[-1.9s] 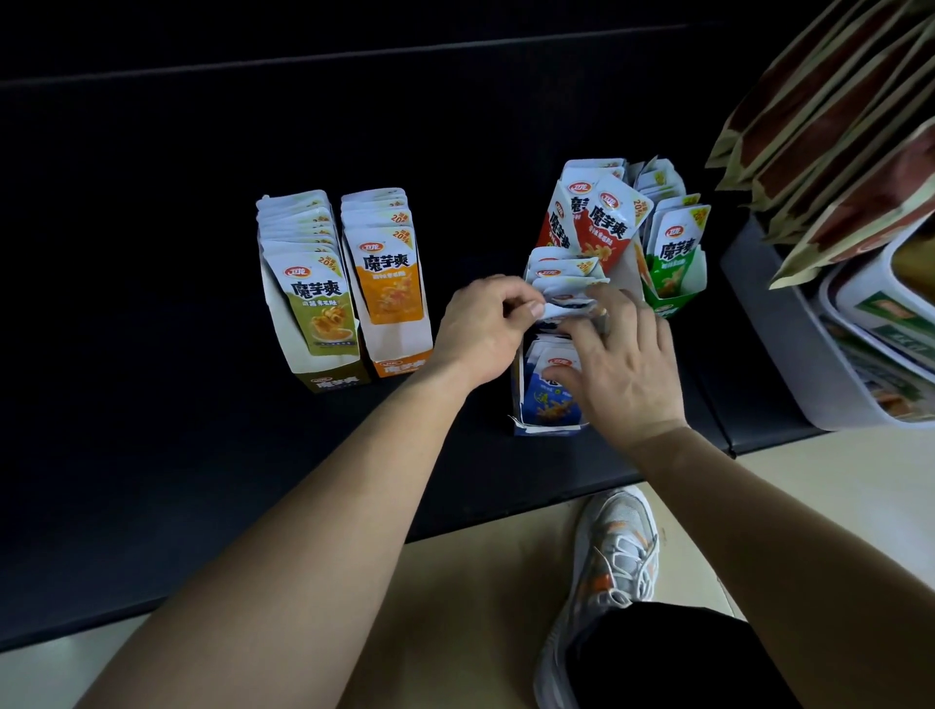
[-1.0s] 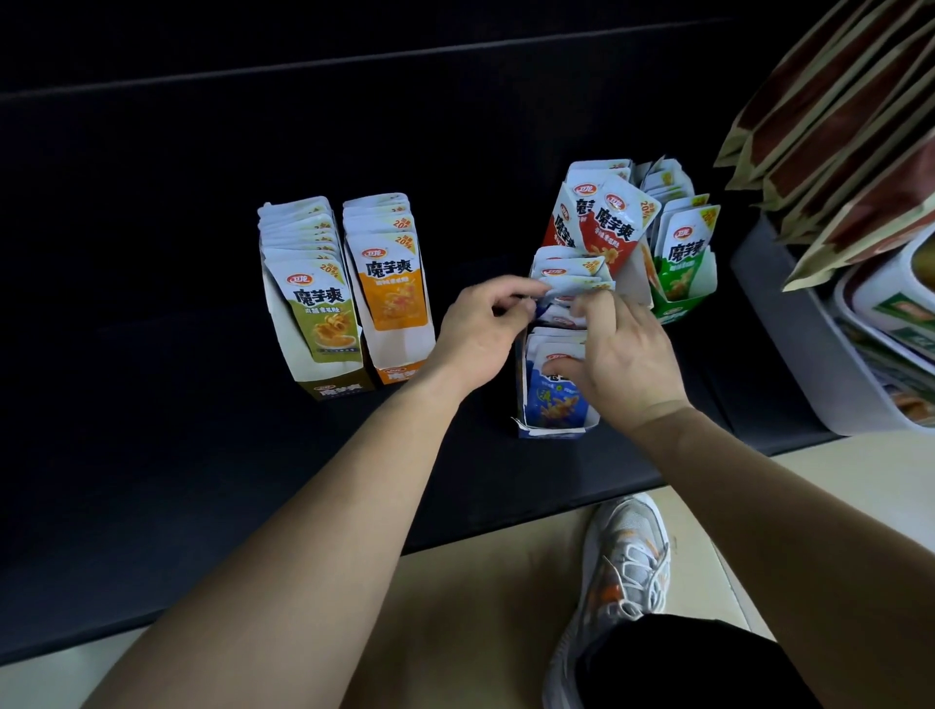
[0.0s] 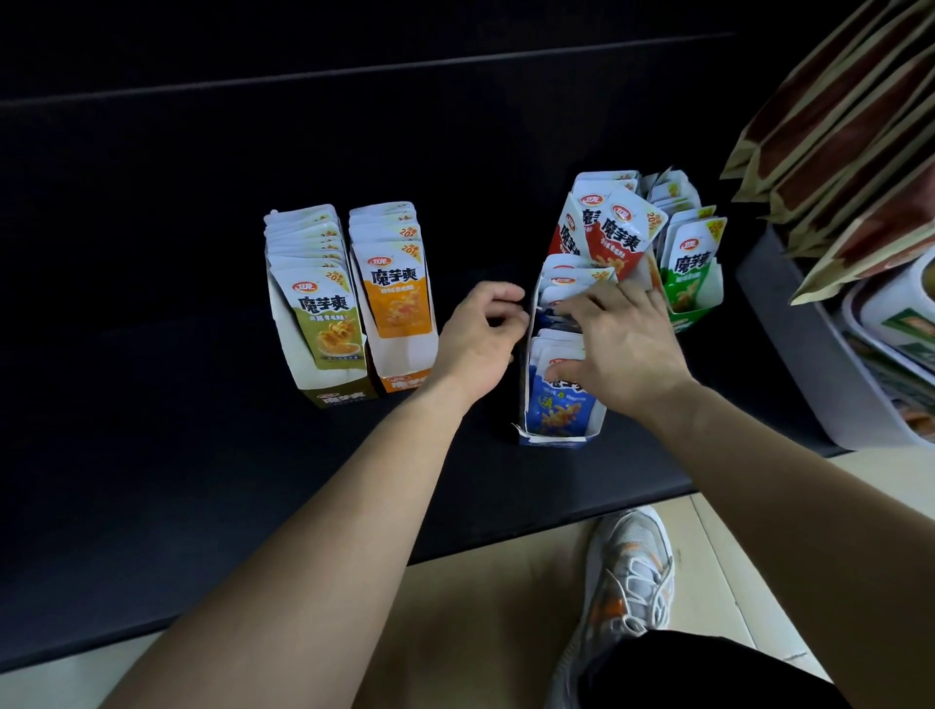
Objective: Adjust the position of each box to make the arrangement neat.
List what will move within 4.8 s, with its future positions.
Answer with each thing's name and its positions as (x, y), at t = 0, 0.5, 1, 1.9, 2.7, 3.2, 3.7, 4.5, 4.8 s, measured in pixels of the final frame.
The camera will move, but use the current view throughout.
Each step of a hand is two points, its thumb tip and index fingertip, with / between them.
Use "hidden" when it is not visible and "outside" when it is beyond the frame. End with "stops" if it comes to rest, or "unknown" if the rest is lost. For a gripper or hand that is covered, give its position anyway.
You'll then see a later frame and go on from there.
left hand: (522, 313)/(522, 290) (522, 321)/(529, 303) (524, 325)/(532, 305) (525, 327)/(531, 306) (543, 388)/(532, 330) (535, 388)/(528, 333) (537, 386)/(529, 333) (555, 381)/(527, 301) (555, 382)/(530, 302)
right hand: (545, 371)/(565, 301) (546, 375)/(562, 316) (545, 373)/(562, 306) (551, 374)/(567, 311) (559, 381)/(570, 281) (569, 376)/(554, 288) (565, 380)/(555, 282) (590, 380)/(607, 308) (582, 389)/(606, 308)

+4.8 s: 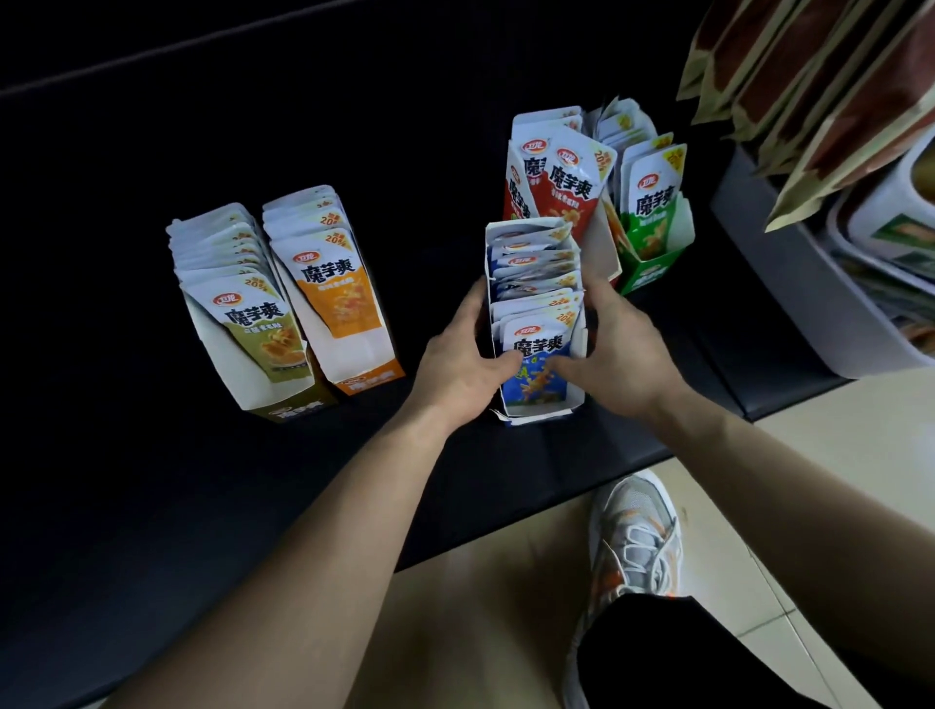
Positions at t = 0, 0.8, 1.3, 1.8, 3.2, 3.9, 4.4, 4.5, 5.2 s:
blue snack box with packets: (536, 323) (533, 315) (474, 312) (472, 318) (472, 317) (475, 317) (476, 320) (474, 323) (386, 268)
left hand: (521, 357)/(481, 274) (515, 337)/(494, 306) (452, 347)/(435, 312) (358, 391)/(354, 363) (456, 215)/(442, 228) (460, 255)/(437, 222) (419, 294)/(379, 249) (369, 333)/(335, 296) (255, 349)/(194, 300)
right hand: (550, 361)/(563, 268) (544, 336)/(564, 307) (491, 344)/(512, 299) (471, 355)/(503, 318) (463, 299)/(494, 268) (479, 328)/(512, 266) (496, 338)/(522, 296) (500, 338)/(510, 299) (387, 258)/(431, 263)

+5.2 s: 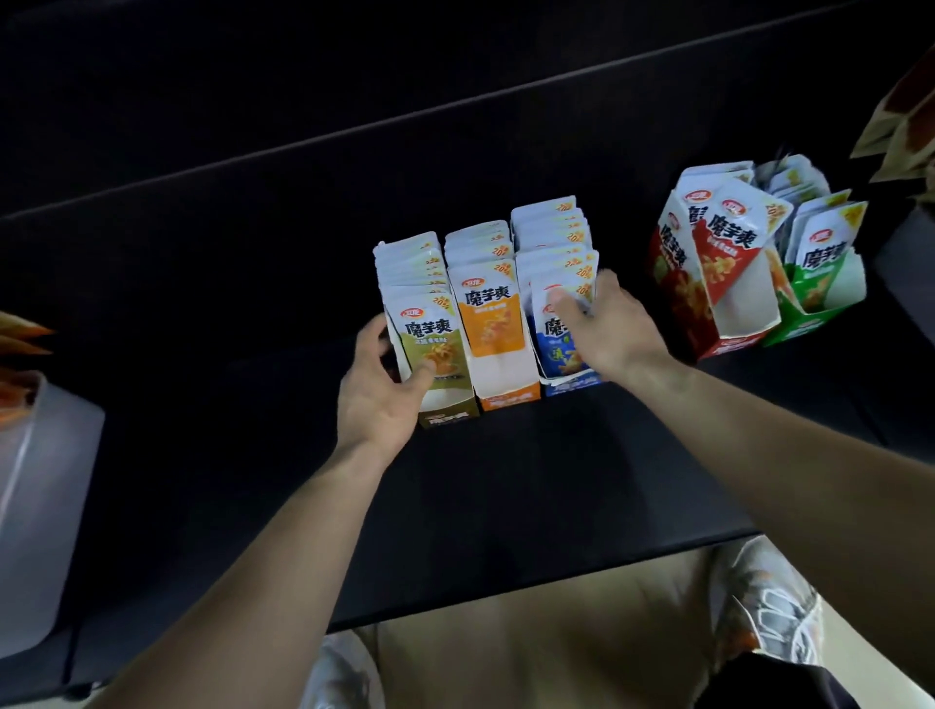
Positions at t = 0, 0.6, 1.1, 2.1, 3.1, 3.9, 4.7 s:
red snack box with packets: (716, 260) (722, 245) (710, 348) (718, 354) (718, 366) (727, 371) (736, 364)
left hand: (428, 358)/(383, 310) (473, 334)/(433, 287) (710, 362)/(680, 307) (726, 366)/(689, 314) (685, 384)/(686, 324) (691, 386)/(683, 330) (687, 381)/(658, 324)
right hand: (553, 289)/(584, 296) (696, 327)/(716, 286) (766, 354)/(763, 340) (736, 316)/(717, 267) (743, 302)/(729, 257) (742, 318)/(737, 286) (764, 343)/(807, 317)

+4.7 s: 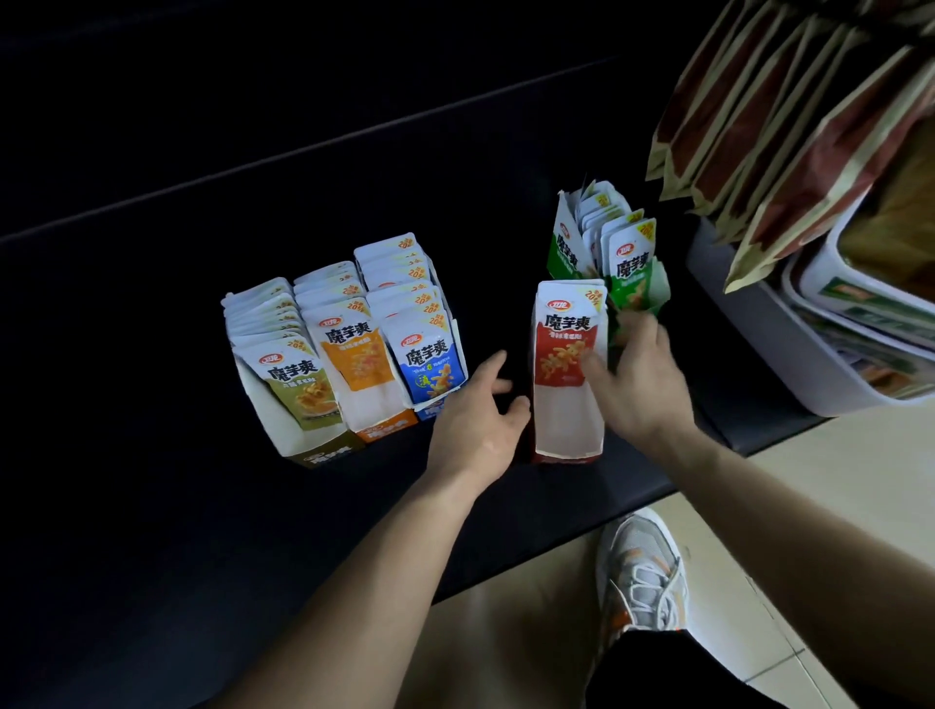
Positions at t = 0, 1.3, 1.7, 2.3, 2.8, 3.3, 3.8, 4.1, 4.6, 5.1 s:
red snack box with packets: (568, 370) (475, 304) stops
bright green snack box with packets: (608, 256) (607, 262) (626, 314) (619, 323) (618, 324) (625, 324) (623, 322) (635, 327) (645, 331) (645, 330)
left hand: (525, 392)/(500, 342) (405, 361)/(375, 313) (594, 390)/(563, 340) (591, 387)/(575, 346) (602, 379)/(575, 332) (601, 379)/(578, 336) (617, 374)/(588, 322) (609, 366)/(584, 319) (615, 370)/(601, 319) (631, 400)/(598, 304)
right hand: (585, 349)/(619, 322) (618, 335)/(638, 292) (620, 379)/(598, 368) (610, 357)/(607, 239) (610, 355)/(620, 285) (612, 361)/(647, 274) (609, 362)/(614, 312) (599, 347)/(606, 303) (615, 366)/(615, 311) (633, 393)/(657, 312)

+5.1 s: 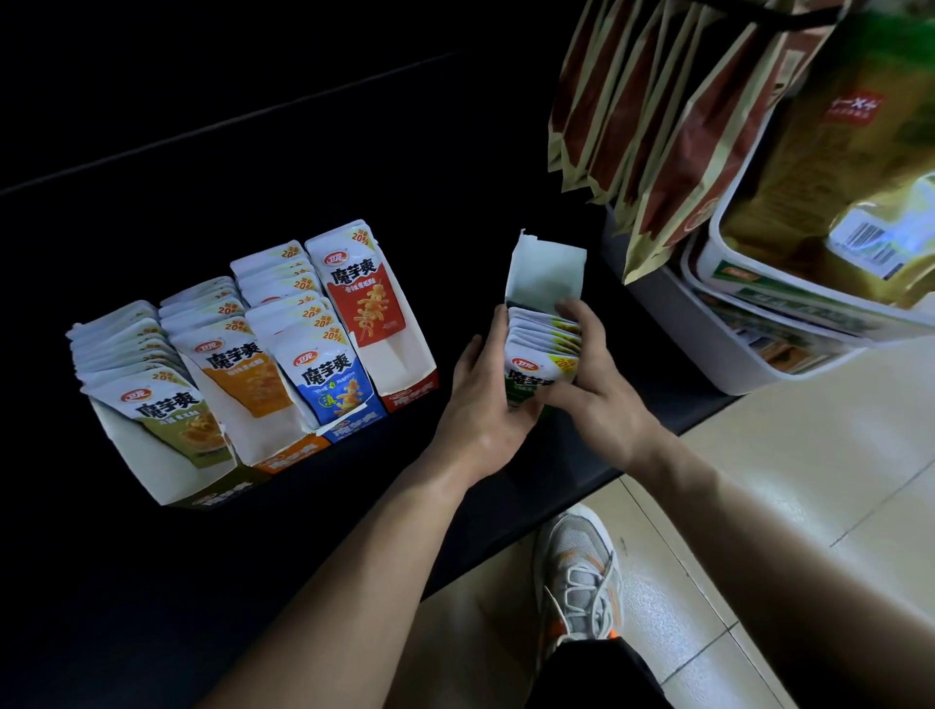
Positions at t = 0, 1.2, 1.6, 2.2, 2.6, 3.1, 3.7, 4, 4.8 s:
bright green snack box with packets: (542, 329) (540, 329) (542, 328) (530, 354) (530, 357) (530, 356) (530, 357) (532, 358) (540, 355)
left hand: (541, 401)/(498, 304) (523, 391)/(502, 332) (502, 382)/(503, 338) (483, 407)/(496, 364) (487, 418)/(499, 369) (491, 419)/(493, 367) (502, 417)/(487, 364) (504, 419)/(491, 366) (482, 411)/(457, 364)
right hand: (537, 396)/(559, 308) (523, 373)/(517, 314) (522, 379)/(519, 311) (525, 347)/(511, 288) (526, 356)/(524, 275) (528, 351)/(514, 250) (527, 344)/(523, 237) (510, 359)/(513, 239) (548, 383)/(599, 345)

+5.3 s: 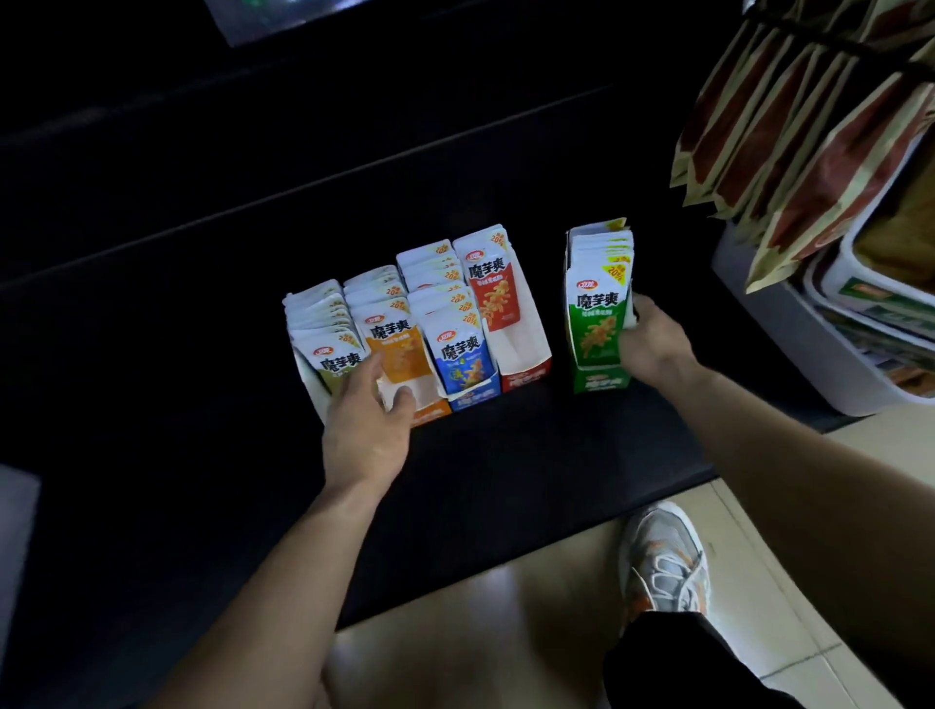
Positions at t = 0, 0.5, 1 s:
bright green snack box with packets: (599, 307) (558, 290) (559, 287)
left hand: (405, 381)/(377, 344) (361, 389)/(283, 361) (398, 388)/(317, 353)
right hand: (624, 333)/(626, 299) (573, 296)/(587, 277) (549, 342)/(591, 279)

